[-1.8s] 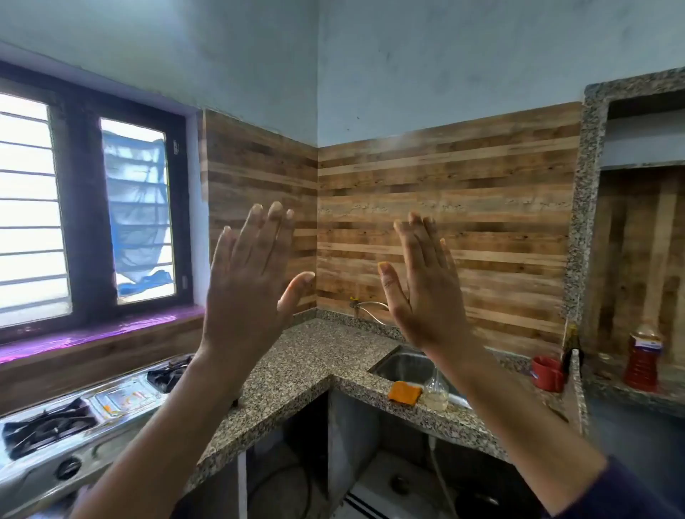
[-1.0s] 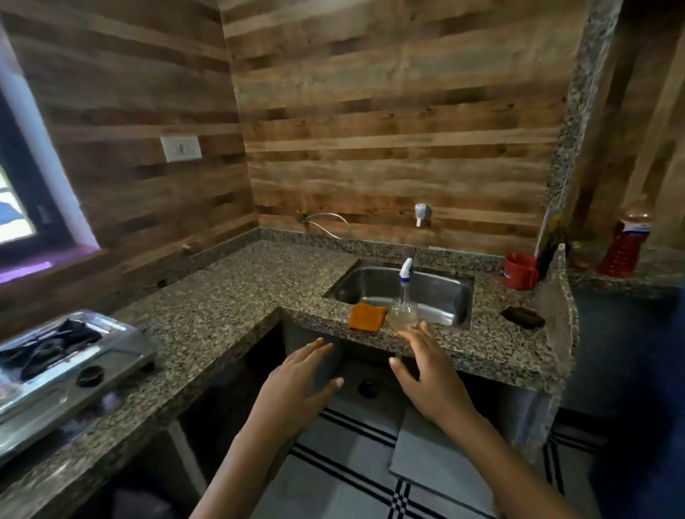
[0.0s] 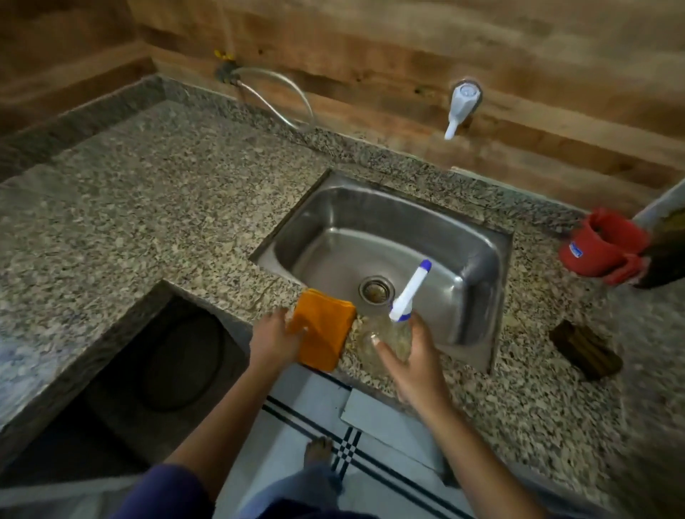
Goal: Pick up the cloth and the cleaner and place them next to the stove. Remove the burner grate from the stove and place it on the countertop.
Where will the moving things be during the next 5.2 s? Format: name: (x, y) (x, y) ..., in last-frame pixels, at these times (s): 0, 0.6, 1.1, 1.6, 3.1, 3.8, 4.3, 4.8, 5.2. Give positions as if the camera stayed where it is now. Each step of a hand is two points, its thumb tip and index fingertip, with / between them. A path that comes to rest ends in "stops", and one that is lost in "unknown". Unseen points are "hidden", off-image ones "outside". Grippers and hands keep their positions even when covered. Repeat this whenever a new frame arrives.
orange cloth: (321, 329) (330, 337) (221, 313) outside outside outside stops
clear spray bottle with white and blue nozzle: (391, 330) (389, 332) (304, 286) (54, 292) (35, 291) stops
left hand: (307, 328)/(286, 312) (334, 321)/(323, 323) (217, 303)/(204, 292) outside outside outside outside outside unknown
right hand: (374, 341)/(394, 311) (373, 330)/(385, 310) (280, 283)/(287, 269) outside/(20, 281) outside outside outside outside outside

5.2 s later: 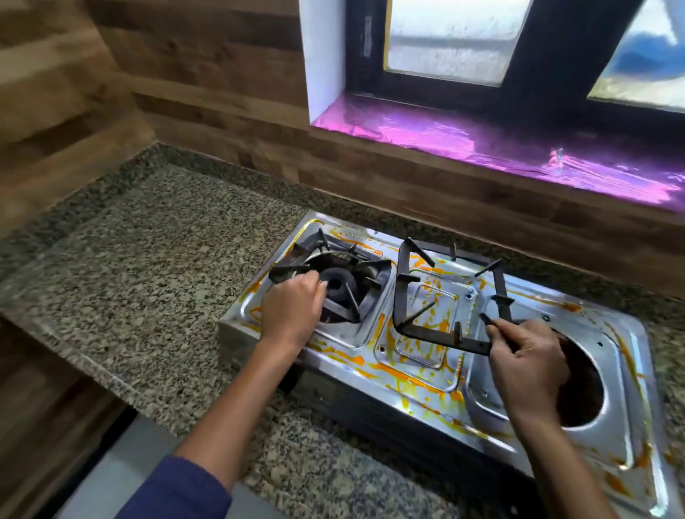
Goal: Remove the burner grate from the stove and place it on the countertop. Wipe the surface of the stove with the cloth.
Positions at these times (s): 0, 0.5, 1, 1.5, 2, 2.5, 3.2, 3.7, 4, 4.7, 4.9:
orange cloth: outside outside outside outside outside outside outside outside outside (580, 453) (541, 418)
black square burner grate: (452, 296) (420, 277) (254, 256) (208, 280) (213, 289) (228, 271) stops
black square burner grate: (332, 276) (311, 225) (126, 267) (94, 276) (104, 282) (85, 278) hidden hidden hidden hidden hidden
left hand: (322, 285)/(311, 297) (290, 235)/(279, 245) (110, 276)/(102, 289) (96, 296)/(89, 304) (107, 306)/(105, 310) (151, 282)/(148, 267) outside outside outside outside/(494, 480) (458, 516)/(492, 475)
right hand: (495, 331)/(493, 322) (443, 316)/(448, 305) (246, 275)/(251, 272) (206, 297)/(198, 295) (209, 309)/(204, 311) (210, 289)/(209, 268) outside outside outside (574, 463)/(589, 429) (524, 432)/(534, 394)

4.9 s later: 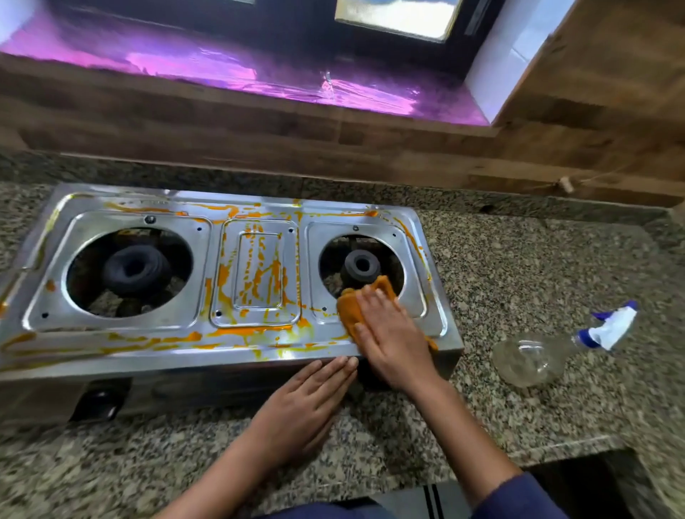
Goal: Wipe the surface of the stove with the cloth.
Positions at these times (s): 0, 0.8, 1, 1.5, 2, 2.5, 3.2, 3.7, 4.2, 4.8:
orange cloth: (367, 306) (430, 296) (425, 288) (401, 221) (413, 256) (338, 206) (350, 212) (353, 217) (412, 250) (403, 243)
left hand: (333, 415)/(347, 369) (367, 400)/(363, 354) (390, 382)/(374, 338) (427, 356)/(406, 318) stops
right hand: (359, 323)/(360, 291) (431, 303)/(426, 272) (404, 304)/(399, 273) (395, 230)/(399, 208) (411, 268)/(404, 240) (322, 211)/(315, 189) (343, 213)/(327, 191) (352, 224)/(330, 213) (410, 261)/(394, 239) (396, 254)/(381, 234)

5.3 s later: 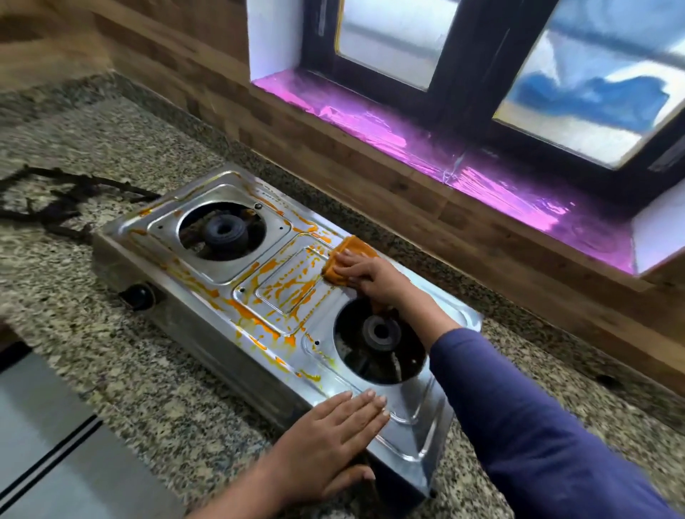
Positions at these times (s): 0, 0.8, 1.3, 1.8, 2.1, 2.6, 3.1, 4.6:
orange cloth: (351, 262) (359, 254) (314, 274) (284, 272) (303, 299) (270, 281) (306, 276) (231, 316)
left hand: (372, 467)/(382, 411) (368, 468)/(376, 406) (219, 365)/(212, 321) (204, 365)/(214, 320) (196, 357)/(214, 319) (169, 350)/(199, 319) (166, 349)/(194, 318) (138, 317)/(162, 286)
right hand: (352, 282)/(338, 269) (340, 260)/(340, 238) (296, 284)/(304, 254) (275, 283)/(274, 258) (297, 317)/(297, 294) (253, 275)/(276, 253) (286, 277)/(300, 255) (234, 339)/(212, 315)

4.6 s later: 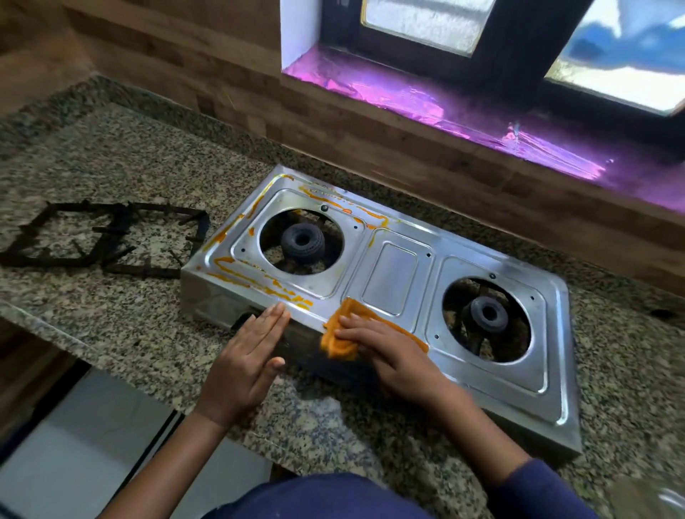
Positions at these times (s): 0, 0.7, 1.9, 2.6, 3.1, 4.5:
orange cloth: (359, 329) (411, 250) (349, 197) (326, 193) (355, 229) (335, 286)
left hand: (285, 350)/(286, 312) (358, 377)/(357, 332) (346, 371)/(348, 326) (334, 365)/(338, 321) (336, 366)/(338, 322) (247, 324)/(234, 285)
right hand: (367, 350)/(341, 331) (392, 249)/(401, 226) (337, 198)/(338, 177) (328, 211)/(307, 199) (358, 244)/(337, 235) (326, 298)/(312, 277)

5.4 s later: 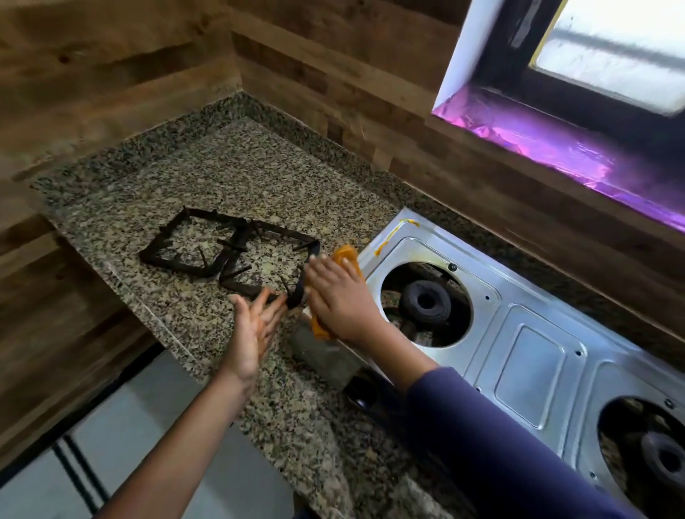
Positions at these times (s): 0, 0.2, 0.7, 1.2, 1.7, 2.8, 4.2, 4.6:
orange cloth: (335, 285) (334, 311) (346, 327) (395, 351) (358, 317) (389, 223) (459, 256) (397, 228)
left hand: (239, 295)/(273, 284) (245, 272)/(279, 265) (275, 245)/(320, 243) (326, 273)/(350, 256) (328, 267)/(347, 254) (367, 314)/(365, 277) stops
right hand: (308, 291)/(308, 267) (328, 348)/(313, 312) (338, 353)/(325, 317) (382, 369)/(374, 335) (349, 326)/(340, 297) (362, 213)/(369, 197) (453, 256)/(461, 234) (378, 221)/(385, 206)

